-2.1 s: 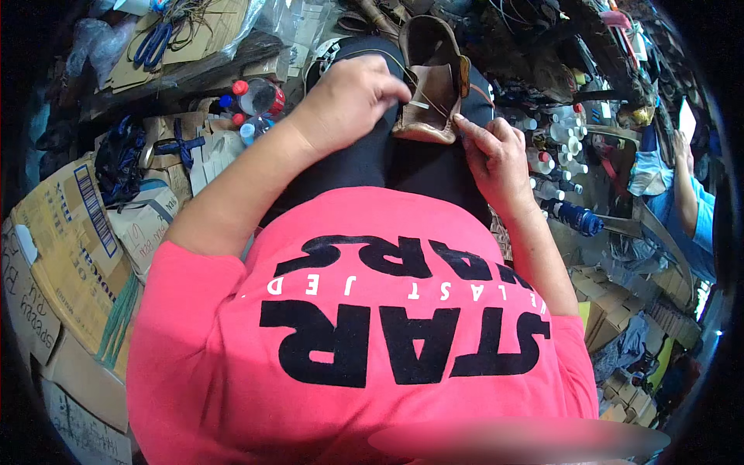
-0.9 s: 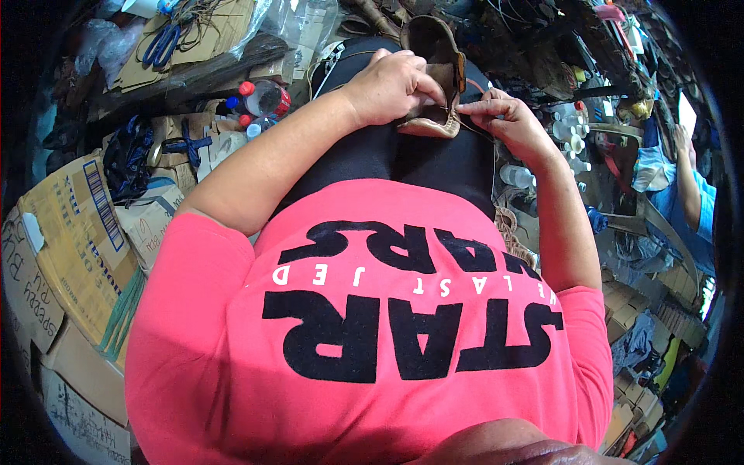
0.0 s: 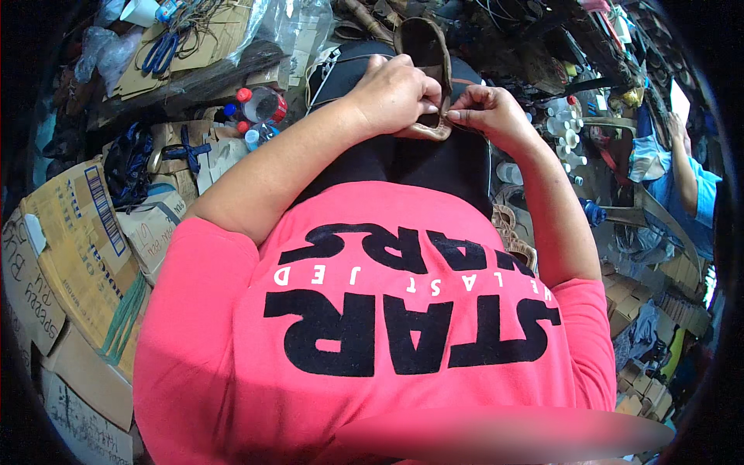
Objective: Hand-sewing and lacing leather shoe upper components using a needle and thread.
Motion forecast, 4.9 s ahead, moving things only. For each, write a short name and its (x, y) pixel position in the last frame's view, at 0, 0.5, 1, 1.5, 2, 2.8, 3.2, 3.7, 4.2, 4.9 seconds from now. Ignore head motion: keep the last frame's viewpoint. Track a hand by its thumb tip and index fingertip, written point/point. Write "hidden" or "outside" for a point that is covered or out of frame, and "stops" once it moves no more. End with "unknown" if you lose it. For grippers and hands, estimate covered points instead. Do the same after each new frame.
tan sewing thread: (349, 59) (467, 121) (471, 118) (469, 107) (402, 90) (404, 94) (458, 108) (450, 109) (421, 103) (415, 93)
metal sewing needle: (463, 118) (476, 128) (490, 116) (499, 111) (507, 106) (475, 106) (458, 107) (450, 109) hidden hidden
left hand: (428, 110)/(428, 102) (427, 107)/(427, 103) (428, 110)/(431, 105) (424, 109)/(426, 104) (335, 80)/(336, 77) (281, 63)/(274, 39) (444, 105)/(443, 76) (433, 111)/(445, 104) (421, 98)/(436, 91) (334, 77)/(328, 79)
right hand: (451, 118)/(455, 118) (485, 128)/(487, 127) (498, 122)/(508, 122) (491, 95)/(493, 88) (519, 112)/(516, 109) (556, 159)/(554, 153) (470, 107)/(466, 100) (467, 121)/(460, 112) (461, 116)/(449, 113) (592, 140)/(581, 126)

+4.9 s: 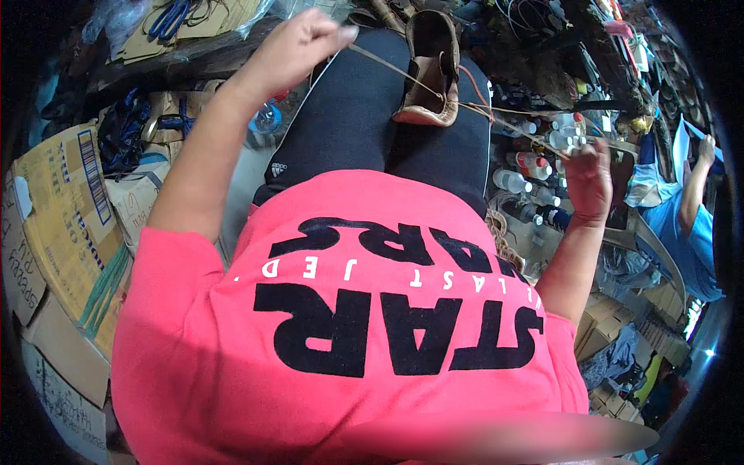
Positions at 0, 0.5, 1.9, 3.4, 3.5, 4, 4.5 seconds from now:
tan sewing thread: (424, 87) (403, 74) (460, 112) (467, 119) (466, 119) (418, 78) (418, 81)
metal sewing needle: hidden hidden (522, 107) (469, 111) (465, 112) (460, 106) (459, 107)
left hand: (344, 61)/(336, 63) (332, 6)/(316, 41) (425, 128)/(432, 111) (449, 92)/(459, 90) (449, 93)/(458, 90) (459, 14)/(441, 21) (434, 50)/(436, 42)
right hand: (595, 159)/(586, 143) (520, 154)/(525, 167) (531, 132)/(541, 146) (487, 120)/(476, 109) (486, 121)/(474, 111) (483, 121)/(471, 109) (482, 117)/(470, 106)

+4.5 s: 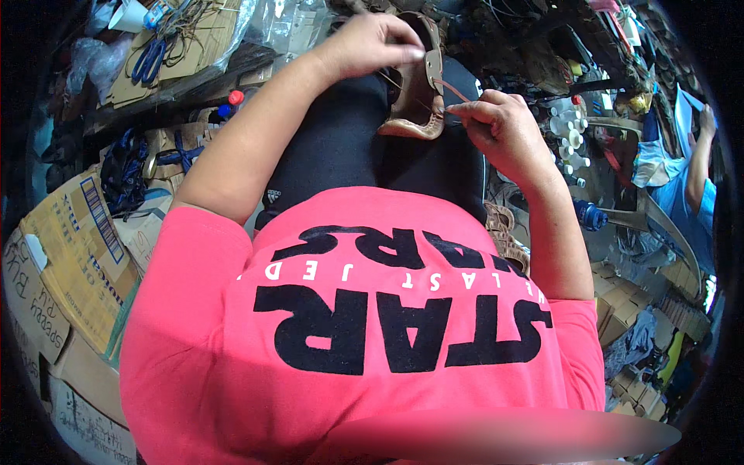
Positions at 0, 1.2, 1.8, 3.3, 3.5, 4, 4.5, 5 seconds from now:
tan sewing thread: (401, 91) (433, 111) (433, 113) (422, 107) (422, 107) (326, 73) (327, 79) (454, 117)
metal sewing needle: (446, 112) (462, 126) (452, 109) (445, 113) (445, 113) (442, 112) (449, 113) (457, 114)
left hand: (415, 55)/(417, 46) (432, 95)/(448, 96) (435, 104)/(450, 95) (395, 106)/(410, 105) (400, 107)/(414, 104) (412, 106)/(426, 103) (424, 116)/(420, 104) (410, 113)/(407, 106)
right hand: (471, 120)/(457, 109) (480, 135)/(465, 120) (464, 122)/(454, 110) (472, 121)/(450, 110) (471, 117)/(451, 111) (467, 123)/(446, 109) (447, 116)/(443, 107) (464, 122)/(469, 120)

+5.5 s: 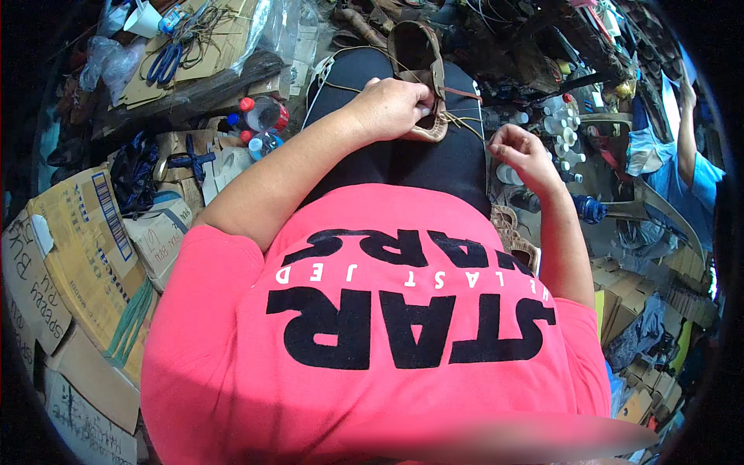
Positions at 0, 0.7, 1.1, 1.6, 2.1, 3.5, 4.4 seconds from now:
tan sewing thread: (465, 123) (462, 107) (451, 115) (405, 98) (398, 98) (451, 119) (445, 115)
metal sewing needle: (481, 137) (488, 99) (501, 90) (517, 79) hidden (448, 112) hidden
left hand: (424, 110)/(424, 107) (424, 114)/(425, 109) (424, 114)/(425, 108) (354, 89)/(351, 89) (211, 88)/(207, 83) (424, 116)/(439, 110) (418, 97)/(423, 69)
right hand: (488, 151)/(491, 147) (496, 104)/(500, 100) (470, 107)/(464, 102) (525, 87)/(519, 84) (559, 151)/(556, 145) (466, 121)/(454, 115) (455, 118)/(455, 114)

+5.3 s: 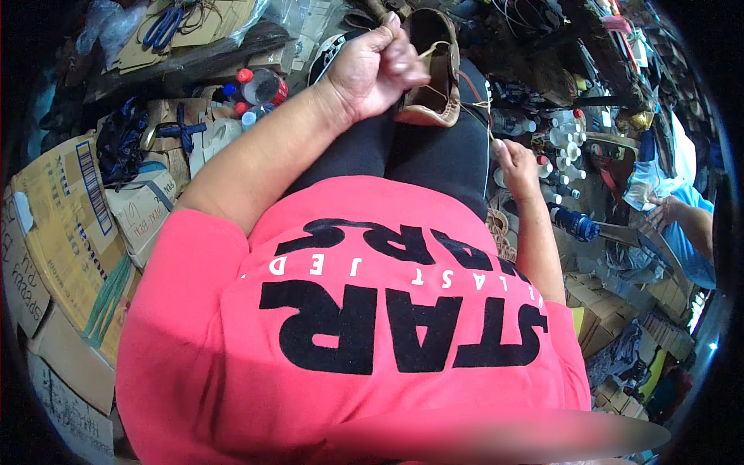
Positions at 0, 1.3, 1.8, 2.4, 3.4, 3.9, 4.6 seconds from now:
tan sewing thread: (436, 91) (429, 95) (466, 121) (426, 94) (414, 94) (430, 98) (440, 101)
metal sewing needle: hidden hidden (478, 145) (468, 114) (465, 111) (462, 103) (458, 106)
left hand: (388, 12)/(384, 45) (453, 96)/(456, 87) (453, 94)/(454, 84) (447, 97)/(455, 93) (450, 104)/(465, 100) (443, 83)/(455, 65) (413, 96)/(428, 94)
right hand: (500, 144)/(504, 155) (463, 126)/(470, 122) (482, 170)/(494, 171) (489, 137)/(478, 118) (484, 126)/(469, 112) (469, 118)/(463, 106) (480, 118)/(464, 107)

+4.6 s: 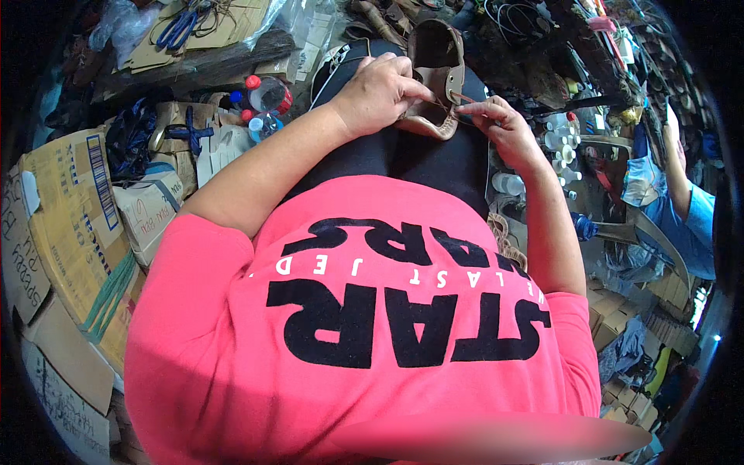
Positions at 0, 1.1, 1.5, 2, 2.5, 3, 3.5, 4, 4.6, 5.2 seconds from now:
tan sewing thread: (439, 105) (355, 63) (357, 55) (470, 118) (377, 58) (432, 101) (405, 92) (459, 106) (456, 112) (436, 111)
metal sewing needle: (456, 109) hidden hidden (474, 124) (489, 109) (506, 92) (480, 95) (457, 99) (457, 109) hidden
left hand: (414, 100)/(428, 98) (429, 112)/(430, 98) (431, 106)/(436, 99) (424, 108)/(431, 104) (424, 110)/(427, 109) (409, 86)/(407, 85) (190, 63)/(184, 60) (443, 102)/(449, 71) (437, 110)/(448, 104) (427, 106)/(436, 99)
right hand: (477, 120)/(461, 111) (462, 119)/(456, 106) (452, 116)/(459, 115) (484, 130)/(488, 128) (469, 117)/(468, 109) (525, 86)/(516, 87) (563, 189)/(564, 185) (475, 112)/(469, 103) (467, 122)/(463, 114) (464, 117)/(457, 116)

